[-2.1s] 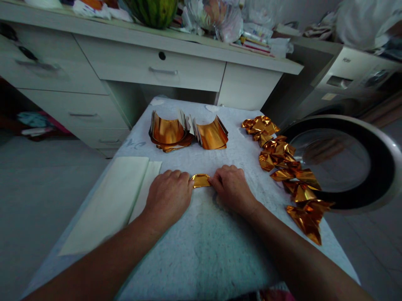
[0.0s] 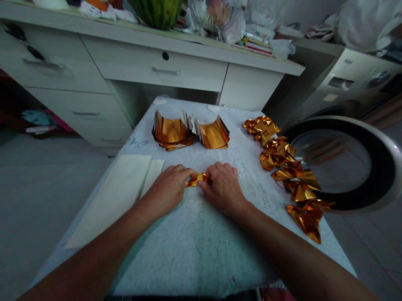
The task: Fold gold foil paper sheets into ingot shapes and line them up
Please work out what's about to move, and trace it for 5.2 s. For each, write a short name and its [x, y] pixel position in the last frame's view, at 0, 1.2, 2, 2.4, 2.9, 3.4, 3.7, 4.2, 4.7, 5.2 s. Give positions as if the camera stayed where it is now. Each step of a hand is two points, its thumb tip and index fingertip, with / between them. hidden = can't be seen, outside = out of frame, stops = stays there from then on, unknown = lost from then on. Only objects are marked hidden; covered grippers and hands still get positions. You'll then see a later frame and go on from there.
left hand: [185, 180]/[196, 181] [191, 182]/[196, 181] [191, 182]/[197, 181] [190, 182]/[197, 181] [194, 188]/[196, 182] [194, 180]/[200, 176] [191, 179]/[200, 174] [192, 176]/[200, 175] stops
right hand: [199, 181]/[207, 178] [205, 180]/[207, 178] [217, 180]/[211, 173] [220, 179]/[212, 176] [212, 181]/[206, 179] [215, 177]/[209, 177] stops

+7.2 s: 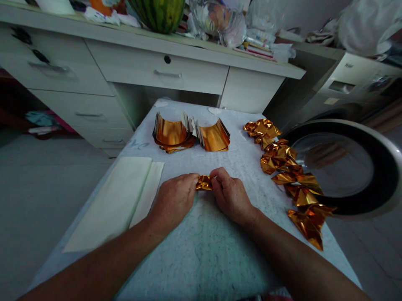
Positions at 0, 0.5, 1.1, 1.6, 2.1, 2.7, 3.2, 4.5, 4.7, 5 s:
folded gold foil ingot: [203, 183] [204, 183] [205, 183] [205, 184] [205, 182] [205, 183] [206, 182] [208, 182] [209, 181] [212, 181]
left hand: [195, 182]/[199, 185] [194, 182]/[199, 183] [193, 185]/[200, 182] [193, 185]/[200, 181] [195, 183]/[201, 181] [198, 181]/[203, 183] [198, 182]/[204, 181] [197, 176]/[201, 176] [199, 177]/[199, 181] [202, 182]/[202, 184]
right hand: [214, 180]/[210, 180] [213, 181]/[209, 180] [213, 181]/[209, 176] [213, 182]/[208, 176] [213, 180]/[211, 177] [213, 180]/[209, 181] [214, 179]/[209, 174] [219, 179]/[219, 180] [222, 181]/[220, 180] [225, 180]/[221, 179]

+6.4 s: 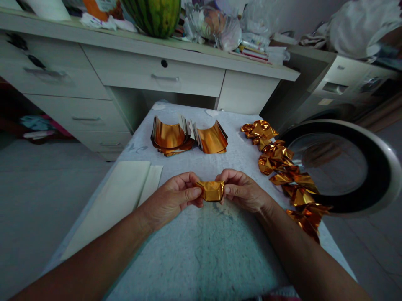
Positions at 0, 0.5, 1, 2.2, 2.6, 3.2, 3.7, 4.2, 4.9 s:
folded gold foil ingot: [212, 191] [211, 186] [211, 187] [217, 174] [239, 151] hidden hidden hidden hidden
left hand: [202, 191]/[198, 190] [203, 187]/[197, 187] [203, 186]/[197, 184] [193, 184]/[198, 164] [195, 188]/[199, 169] [197, 191]/[205, 177] [197, 191]/[206, 181] [197, 191]/[207, 183] [198, 191]/[207, 185]
right hand: [225, 189]/[223, 188] [223, 185]/[222, 182] [222, 184]/[224, 183] [226, 174]/[227, 173] [247, 158]/[249, 156] [239, 159]/[243, 148] [233, 166]/[232, 155] stops

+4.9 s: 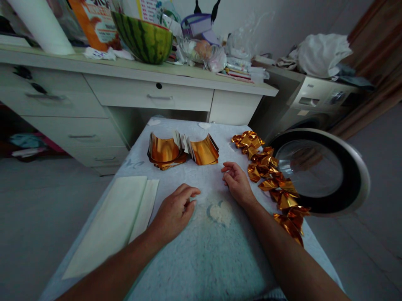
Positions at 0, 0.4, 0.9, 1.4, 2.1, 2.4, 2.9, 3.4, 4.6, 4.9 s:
left hand: [193, 201]/[201, 196] [193, 201]/[201, 196] [193, 202]/[201, 197] [193, 202]/[201, 198] [194, 203]/[202, 199] [194, 204]/[202, 199] [194, 204]/[203, 201] [193, 204]/[201, 203] [195, 210]/[203, 211] [195, 211]/[203, 212]
right hand: [224, 175]/[224, 166] [224, 175]/[223, 166] [224, 175]/[223, 166] [224, 175]/[222, 166] [224, 175]/[222, 167] [224, 175]/[219, 167] [221, 169]/[220, 167] [218, 156]/[219, 159] [223, 159]/[225, 159] [223, 160]/[224, 160]

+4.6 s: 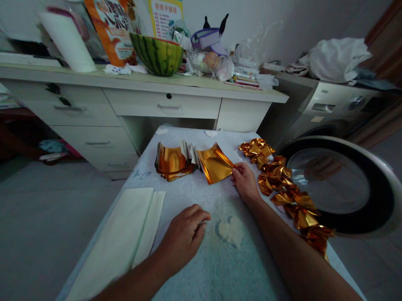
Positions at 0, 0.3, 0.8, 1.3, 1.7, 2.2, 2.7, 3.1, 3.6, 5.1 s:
flat gold foil sheet: [215, 165] [215, 165] [212, 167] [211, 166] [210, 167] [210, 168] [213, 187] [207, 194] [203, 201] [196, 204]
left hand: [202, 224]/[211, 225] [202, 225]/[210, 226] [201, 226]/[209, 228] [199, 227]/[207, 229] [198, 229]/[207, 231] [197, 230]/[205, 233] [196, 227]/[203, 228] [184, 220]/[181, 210] [194, 221]/[196, 226] [188, 221]/[190, 199]
right hand: [232, 169]/[233, 169] [231, 170]/[232, 169] [229, 170]/[230, 170] [227, 170]/[229, 170] [226, 171]/[228, 171] [227, 170]/[228, 171] [229, 172]/[230, 175] [221, 178]/[222, 179] [218, 177]/[219, 178] [215, 195]/[211, 195]

